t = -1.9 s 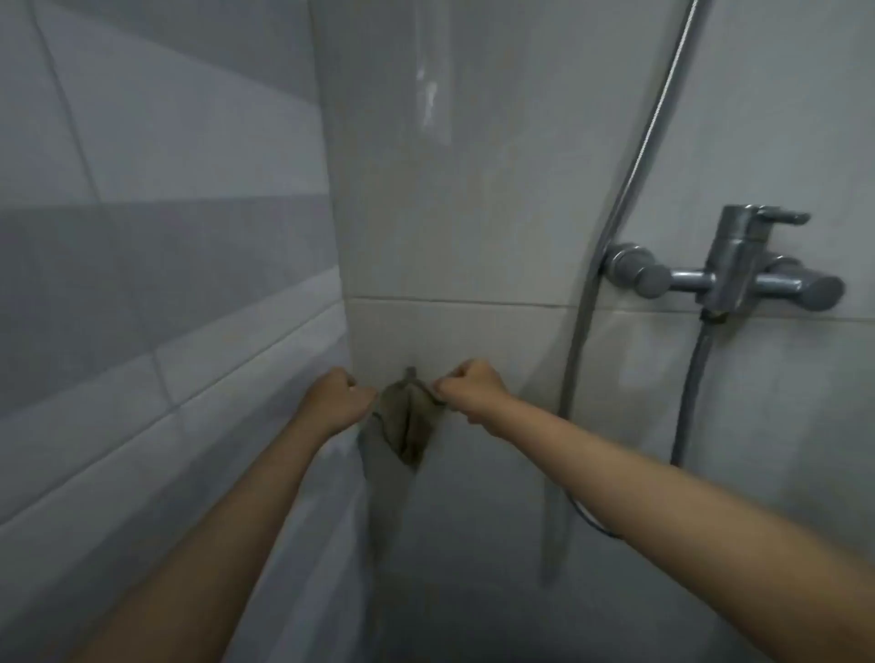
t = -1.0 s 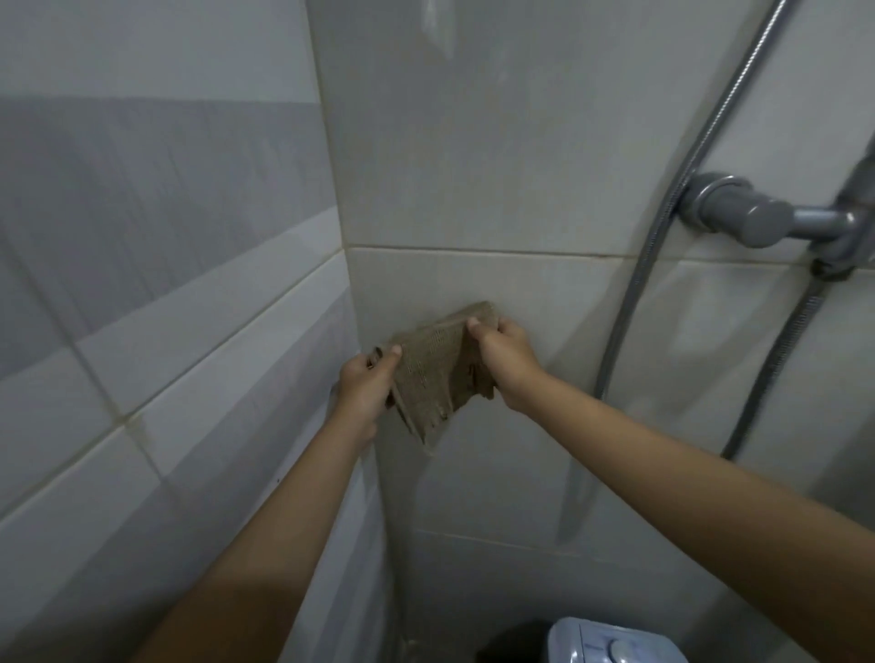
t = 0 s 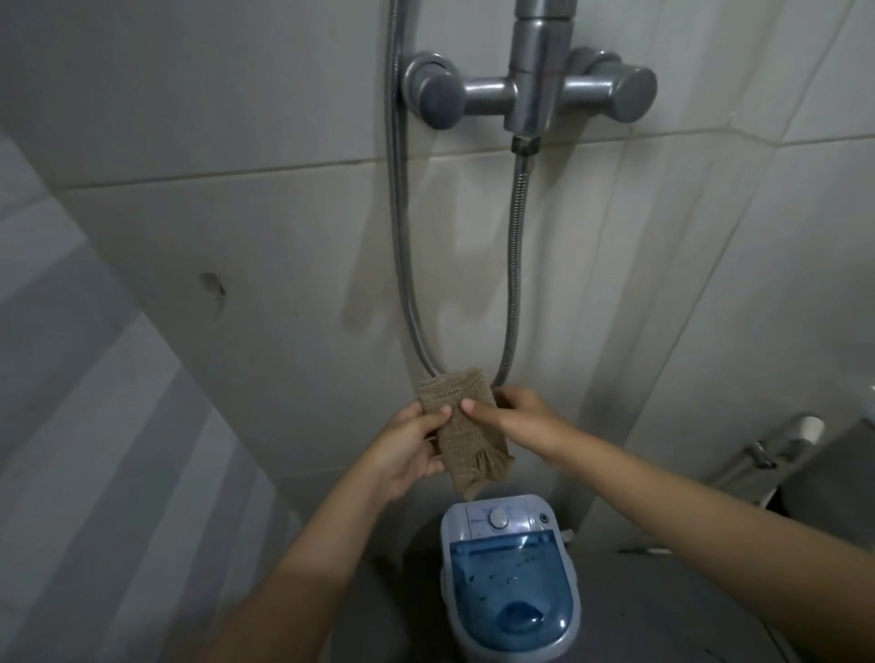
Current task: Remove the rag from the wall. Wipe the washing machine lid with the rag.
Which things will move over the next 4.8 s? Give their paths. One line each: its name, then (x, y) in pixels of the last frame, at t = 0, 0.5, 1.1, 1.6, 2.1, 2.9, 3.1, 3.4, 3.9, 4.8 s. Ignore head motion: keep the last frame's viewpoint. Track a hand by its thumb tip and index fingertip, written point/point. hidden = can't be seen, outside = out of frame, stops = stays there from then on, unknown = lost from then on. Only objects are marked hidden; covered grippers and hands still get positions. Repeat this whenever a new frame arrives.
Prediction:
brown rag: (465, 432) (529, 488) (488, 484) (459, 516) (451, 555) (479, 654) outside outside (551, 537) (549, 540)
left hand: (453, 409)/(463, 399) (478, 501)/(455, 489) (470, 641)/(449, 541) (464, 657)/(452, 560) (473, 654)/(461, 560) (468, 643)/(449, 559) (474, 658)/(450, 562) outside/(452, 572) outside/(450, 574) outside/(450, 574)
right hand: (460, 403)/(473, 397) (524, 467)/(516, 468) (501, 497)/(497, 493) (476, 523)/(463, 509) (473, 563)/(449, 542) (499, 655)/(473, 643) (513, 660)/(486, 651) (544, 660)/(515, 657) (565, 546)/(560, 541) (568, 562)/(560, 546)

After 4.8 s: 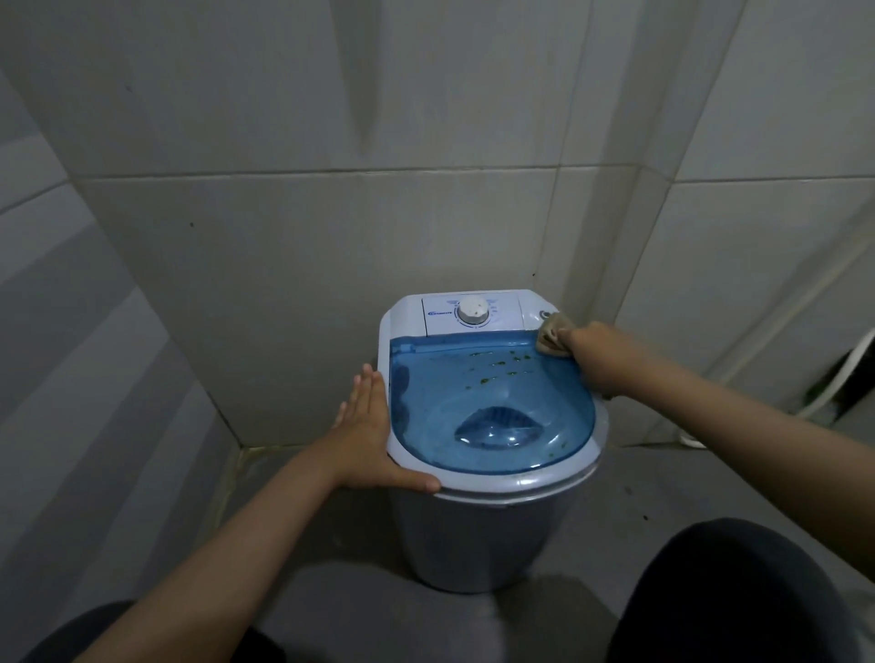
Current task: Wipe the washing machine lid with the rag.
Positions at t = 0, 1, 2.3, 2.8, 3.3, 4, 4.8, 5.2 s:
brown rag: (552, 335) (512, 458) (379, 363) (384, 388) (406, 427) (460, 460) (411, 303) (405, 329)
right hand: (584, 362)/(571, 346) (548, 507)/(523, 439) (391, 369)/(381, 365) (411, 400)/(381, 386) (445, 425)/(422, 431) (484, 438)/(447, 453) (436, 304)/(419, 296) (439, 330)/(421, 329)

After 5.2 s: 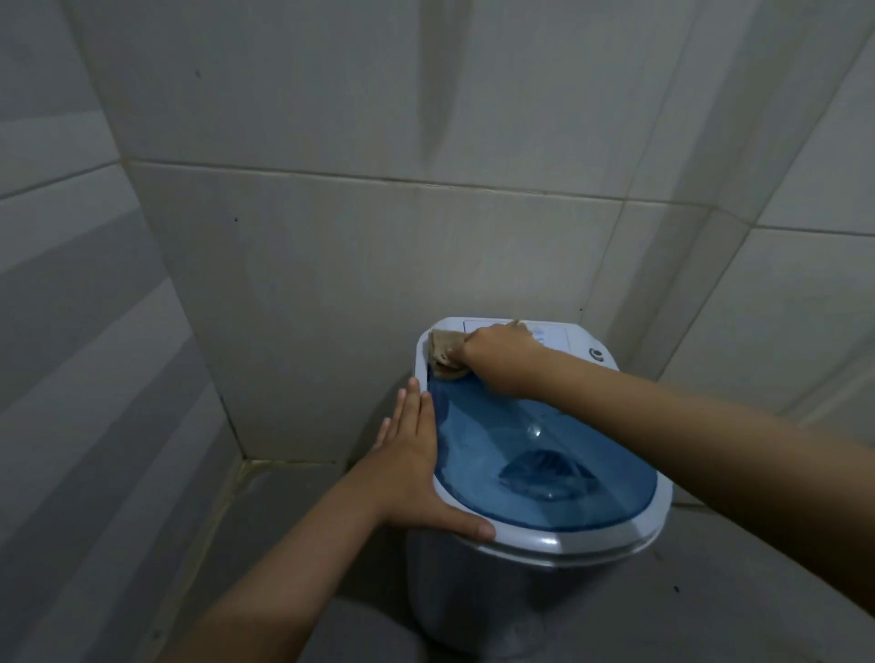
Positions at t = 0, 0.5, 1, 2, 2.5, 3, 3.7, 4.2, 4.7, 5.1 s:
brown rag: (447, 353) (538, 343) (505, 328) (505, 341) (443, 371) (514, 373) (549, 315) (552, 341) (583, 403) (593, 470)
right hand: (484, 357)/(463, 354) (552, 327)/(523, 334) (528, 343)/(497, 316) (528, 321)/(476, 319) (490, 366)/(443, 356) (564, 371)/(510, 369) (576, 328)/(546, 307) (600, 365)/(546, 332) (624, 448)/(583, 399) (633, 521)/(606, 494)

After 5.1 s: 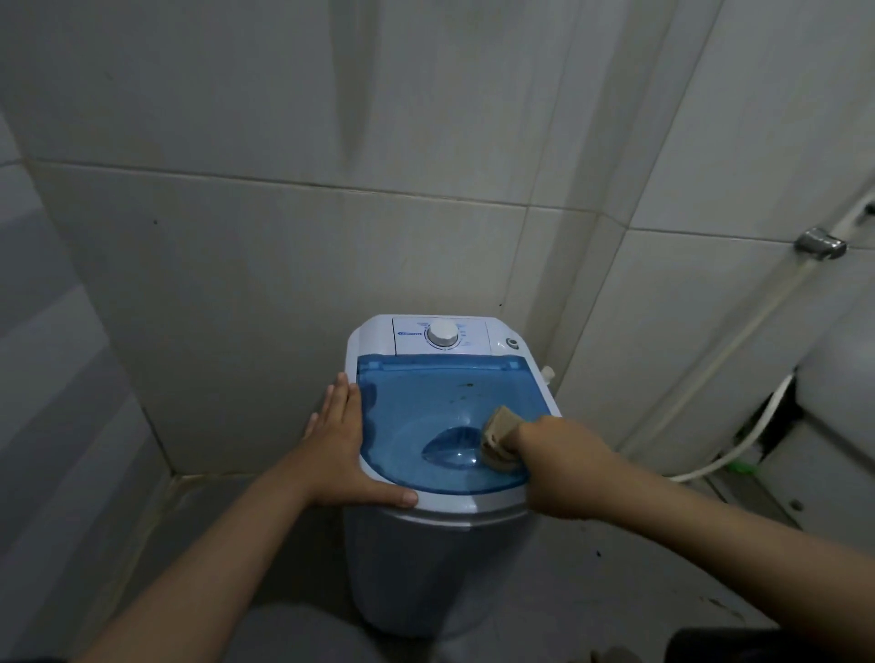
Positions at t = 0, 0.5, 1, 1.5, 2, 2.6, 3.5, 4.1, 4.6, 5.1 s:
brown rag: (500, 437) (452, 343) (455, 389) (455, 389) (378, 365) (425, 459) (457, 451) (481, 437) (425, 466) (482, 469)
right hand: (532, 477)/(512, 458) (483, 363)/(470, 355) (482, 427)/(460, 397) (476, 374)/(438, 372) (433, 383)/(378, 353) (466, 454)/(421, 443) (491, 445)/(436, 433) (480, 444)/(494, 432) (465, 475)/(407, 454) (521, 478)/(462, 460)

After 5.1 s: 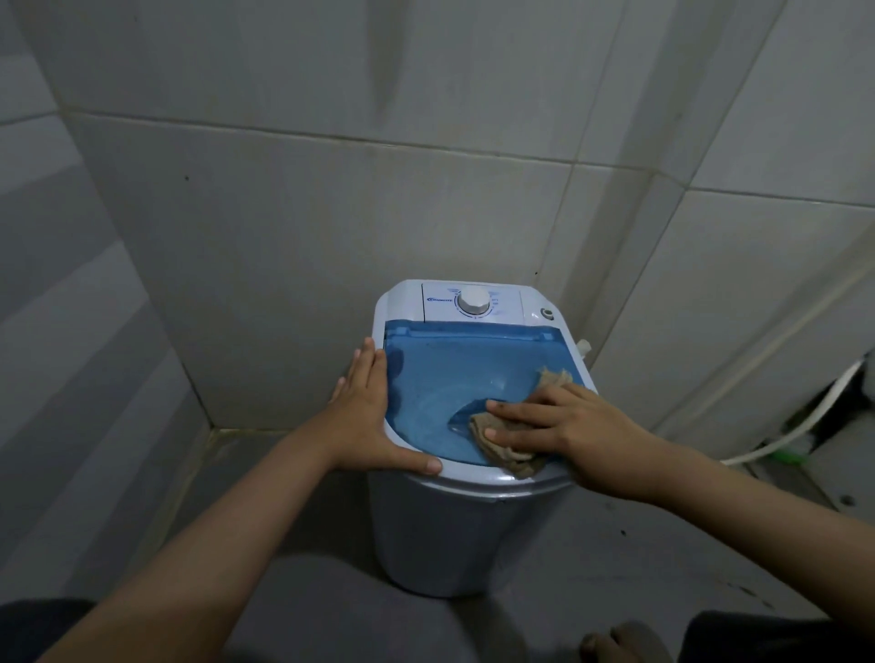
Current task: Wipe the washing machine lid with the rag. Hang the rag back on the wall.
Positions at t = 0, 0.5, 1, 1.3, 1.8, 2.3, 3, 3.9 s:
brown rag: (509, 442) (556, 413) (544, 377) (509, 364) (501, 311) (509, 153) hidden outside
left hand: (441, 467)/(390, 339) (441, 467)/(390, 339) (503, 396)/(464, 356) (496, 296)/(512, 322) (495, 263)/(507, 281) (462, 106)/(483, 83) unknown
right hand: (549, 453)/(488, 431) (605, 406)/(542, 405) (565, 369)/(534, 341) (522, 344)/(499, 306) (518, 277)/(535, 283) (526, 139)/(528, 105) unknown

